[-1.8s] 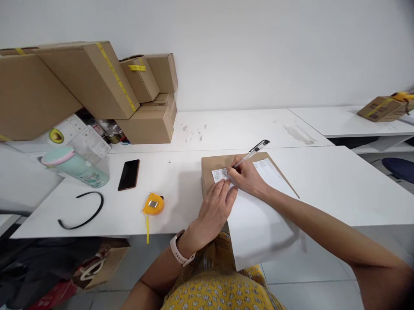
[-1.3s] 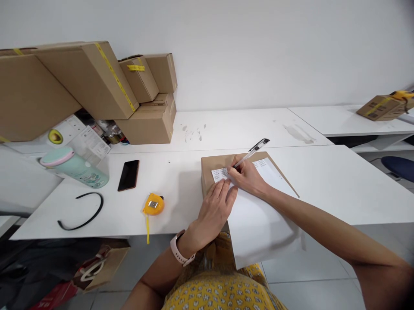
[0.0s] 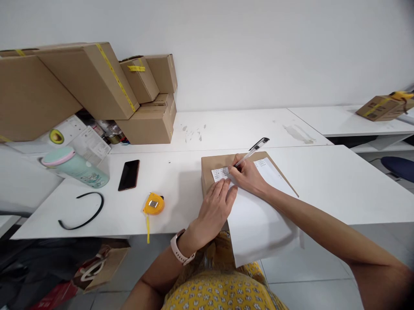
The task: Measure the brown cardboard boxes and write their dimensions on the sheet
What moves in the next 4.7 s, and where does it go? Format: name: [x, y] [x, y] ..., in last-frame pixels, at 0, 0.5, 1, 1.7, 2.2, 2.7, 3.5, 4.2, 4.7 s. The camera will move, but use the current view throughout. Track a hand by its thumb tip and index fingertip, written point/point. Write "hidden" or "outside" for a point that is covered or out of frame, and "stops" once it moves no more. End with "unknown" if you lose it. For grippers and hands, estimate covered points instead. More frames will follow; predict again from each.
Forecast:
clear pen with black cap: [248, 154] [248, 155] [306, 161] hidden hidden hidden hidden hidden hidden
white sheet of paper: [260, 212] [260, 212] [260, 212] [266, 213] [274, 218] [330, 211] [341, 239] stops
yellow tape measure: [154, 204] [154, 204] [154, 204] [154, 204] [154, 204] [155, 204] [238, 258] [189, 175] [195, 169]
left hand: [226, 198]/[234, 187] [225, 199]/[234, 187] [225, 200]/[234, 187] [225, 203]/[236, 188] [230, 205]/[239, 186] [164, 206]/[148, 192] [248, 271]/[245, 240] [188, 170]/[190, 168] [196, 166]/[200, 164]
right hand: [230, 168]/[235, 170] [229, 168]/[235, 170] [260, 151]/[264, 155] [298, 189]/[292, 186] [304, 215]/[305, 209] [353, 221]/[358, 224] [246, 237]/[249, 252] [296, 170]/[298, 177] [284, 172]/[284, 181]

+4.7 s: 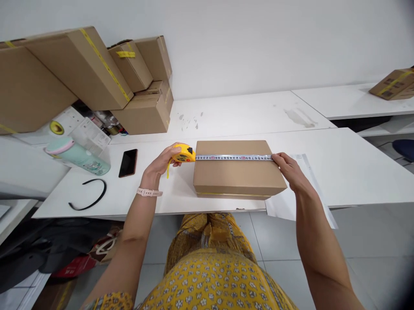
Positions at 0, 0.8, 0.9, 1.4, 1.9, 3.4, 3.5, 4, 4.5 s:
yellow tape measure: [183, 153] [183, 158] [197, 180] [255, 210] [249, 216] hidden [229, 216] [232, 214] [230, 212]
flat brown cardboard box: [237, 167] [237, 167] [237, 167] [237, 167] [237, 167] [234, 160] [234, 160] [235, 157] [235, 156]
left hand: [183, 150]/[189, 149] [183, 157]/[191, 149] [198, 192]/[207, 166] [271, 210]/[259, 198] [262, 217]/[254, 205] unknown
right hand: [271, 154]/[272, 163] [278, 150]/[280, 157] [281, 138]/[280, 145] [238, 139]/[241, 143] [237, 141]/[240, 146] [260, 139]/[255, 139] [257, 138]/[255, 138] [256, 140]/[240, 132] [257, 139]/[239, 131]

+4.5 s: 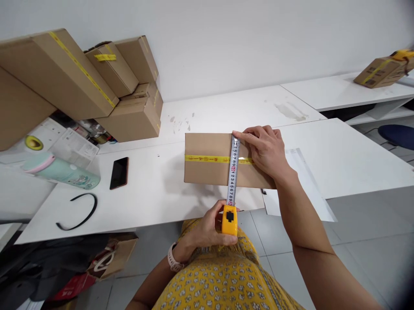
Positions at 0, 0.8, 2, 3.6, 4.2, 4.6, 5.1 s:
clear pen with black cap: [264, 191] hidden hidden [305, 187] [385, 146] [315, 146] [247, 146]
white sheet of paper: [303, 184] [303, 184] [303, 184] [248, 189] [252, 194] [245, 188] [246, 182]
yellow tape measure: [230, 220] [209, 234] [159, 199] [153, 198] stops
flat brown cardboard box: [230, 160] [222, 169] [228, 167] stops
left hand: [240, 246]/[237, 211] [216, 257]/[215, 216] [165, 203]/[150, 187] [201, 195]/[199, 173] [242, 213]/[239, 173] [240, 212]/[238, 173] [224, 199]/[238, 174]
right hand: [251, 140]/[232, 133] [240, 190]/[237, 176] [266, 180]/[265, 181] [286, 188]/[294, 194] [353, 161]/[367, 132] [300, 147]/[310, 127] [247, 162]/[233, 146]

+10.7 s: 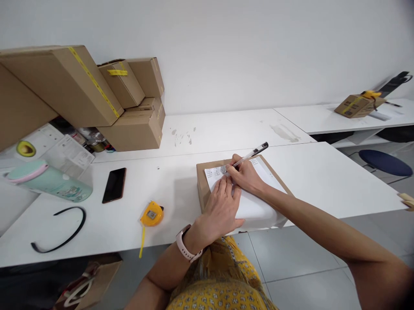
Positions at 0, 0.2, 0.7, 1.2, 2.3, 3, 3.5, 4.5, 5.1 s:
clear pen with black cap: [247, 157] [249, 157] [250, 156] [249, 156] [248, 155] [250, 154] [251, 154] [314, 166] [253, 153]
right hand: [227, 166]/[232, 169] [227, 166]/[233, 169] [229, 166]/[234, 168] [229, 165]/[234, 168] [230, 165]/[234, 168] [232, 165]/[236, 167] [231, 165]/[235, 168] [270, 160]/[273, 164] [229, 163]/[234, 164]

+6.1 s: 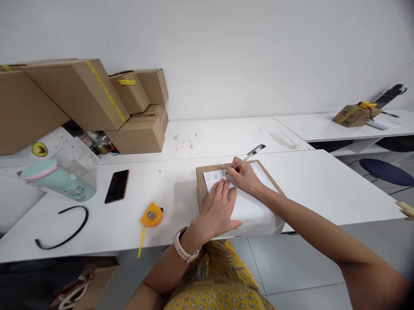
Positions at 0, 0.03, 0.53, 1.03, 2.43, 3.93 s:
clear pen with black cap: [246, 158] [246, 158] [245, 158] [245, 158] [403, 238] [305, 214]
white sheet of paper: [245, 202] [245, 202] [245, 202] [245, 202] [330, 188] [324, 226]
yellow tape measure: [152, 215] [152, 215] [152, 215] [152, 215] [152, 215] [191, 225]
left hand: [241, 223]/[233, 190] [241, 223]/[233, 190] [241, 222]/[233, 190] [241, 222]/[234, 190] [170, 205]/[160, 193] [197, 223]/[194, 204]
right hand: [228, 169]/[234, 171] [228, 169]/[234, 171] [227, 168]/[234, 171] [228, 169]/[233, 171] [366, 204]/[373, 212] [309, 184]/[309, 203]

